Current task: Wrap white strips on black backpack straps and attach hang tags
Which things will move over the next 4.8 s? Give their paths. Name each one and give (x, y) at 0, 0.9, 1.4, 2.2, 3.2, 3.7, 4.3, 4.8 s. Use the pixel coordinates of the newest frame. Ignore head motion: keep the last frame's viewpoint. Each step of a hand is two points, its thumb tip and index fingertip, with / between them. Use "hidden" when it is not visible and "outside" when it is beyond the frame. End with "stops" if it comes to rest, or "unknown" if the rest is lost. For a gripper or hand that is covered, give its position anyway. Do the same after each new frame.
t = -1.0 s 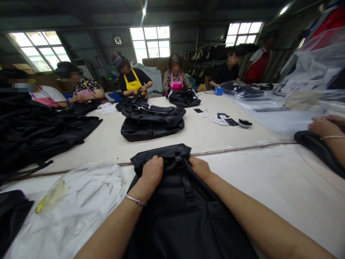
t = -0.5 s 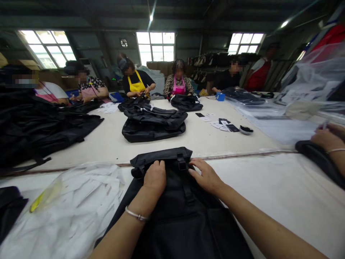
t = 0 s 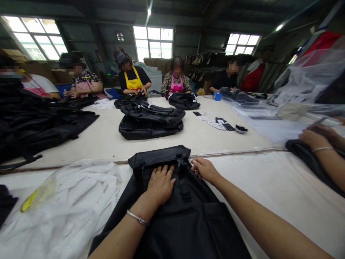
black backpack with buckled flap: (171, 214) (172, 212) (172, 209) (171, 212) (157, 225) (164, 219) (167, 215) (166, 224)
left hand: (174, 179)/(173, 166) (174, 178)/(173, 166) (174, 178)/(173, 166) (173, 178)/(173, 167) (123, 176)/(126, 179) (128, 165)/(126, 163) (131, 159)/(132, 159) (150, 153)/(151, 148)
right hand: (193, 162)/(190, 165) (189, 161)/(187, 159) (187, 160)/(185, 158) (188, 159)/(186, 159) (189, 161)/(189, 161) (188, 154)/(190, 151) (186, 150)/(184, 150) (191, 202)/(182, 190)

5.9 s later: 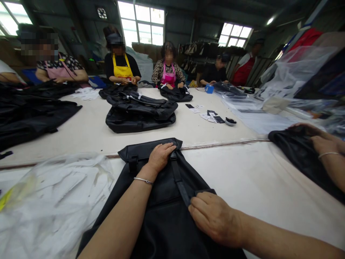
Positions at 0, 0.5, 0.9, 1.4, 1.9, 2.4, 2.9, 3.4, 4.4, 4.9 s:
black backpack with buckled flap: (162, 205) (161, 209) (161, 210) (164, 221) (162, 231) (153, 244) (158, 223) (155, 221) (156, 223) (160, 219)
left hand: (168, 153)/(176, 147) (168, 154)/(176, 148) (168, 154)/(176, 149) (168, 162)/(179, 159) (170, 167)/(182, 163) (133, 152)/(135, 143) (128, 167)/(134, 158) (130, 164)/(139, 156) (130, 167)/(139, 159) (125, 167)/(128, 162)
right hand: (195, 218)/(194, 222) (177, 198)/(180, 205) (186, 227)/(188, 235) outside outside outside (128, 211)/(130, 198) (128, 199)/(130, 198) unknown

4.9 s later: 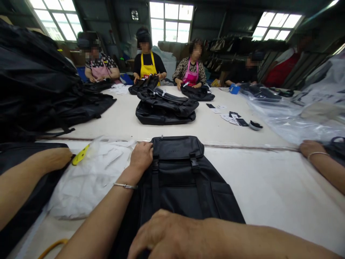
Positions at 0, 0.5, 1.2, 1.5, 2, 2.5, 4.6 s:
black backpack with buckled flap: (178, 196) (180, 196) (178, 193) (177, 191) (177, 184) (175, 173) (177, 178)
left hand: (153, 150)/(154, 147) (159, 160)/(156, 165) (158, 158)/(155, 164) (158, 158)/(155, 164) (148, 145)/(148, 145) (145, 145)/(150, 140) unknown

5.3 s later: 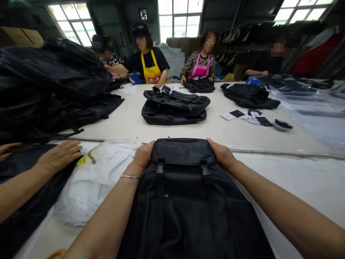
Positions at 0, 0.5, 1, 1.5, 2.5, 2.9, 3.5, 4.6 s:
black backpack with buckled flap: (186, 201) (193, 225) outside outside outside outside outside outside
left hand: (152, 149)/(155, 142) (163, 193)/(170, 176) outside outside outside outside outside outside
right hand: (212, 150)/(207, 139) (219, 188)/(212, 172) outside outside outside outside outside outside

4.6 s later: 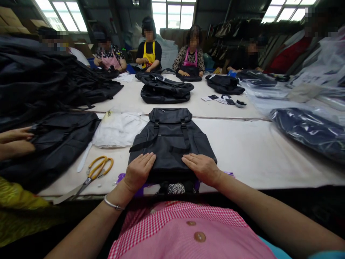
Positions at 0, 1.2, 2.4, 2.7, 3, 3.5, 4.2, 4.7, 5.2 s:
left hand: (149, 164)/(157, 157) (165, 168)/(174, 161) (144, 182)/(153, 171) (135, 177)/(143, 163) (132, 174)/(141, 160) (143, 180)/(156, 163) (166, 163)/(166, 161) (176, 156)/(176, 159) (180, 178)/(184, 165)
right hand: (193, 165)/(184, 160) (166, 184)/(162, 176) (191, 175)/(183, 164) (191, 175)/(183, 164) (191, 175)/(183, 164) (191, 174)/(183, 163) (192, 174)/(183, 162) (192, 174)/(188, 156) (193, 175)/(184, 164)

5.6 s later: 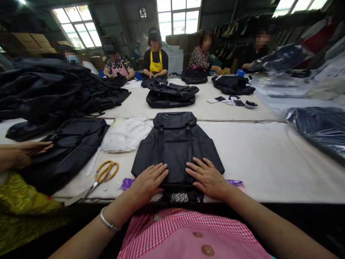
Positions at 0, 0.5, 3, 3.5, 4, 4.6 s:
black backpack with buckled flap: (176, 147) (174, 149) (158, 141) (86, 76) (182, 146) (183, 147)
right hand: (195, 182)/(186, 171) (181, 192)/(177, 169) (162, 165)/(159, 158) (170, 187)/(167, 155) (200, 164)/(195, 160) (197, 163)/(196, 159)

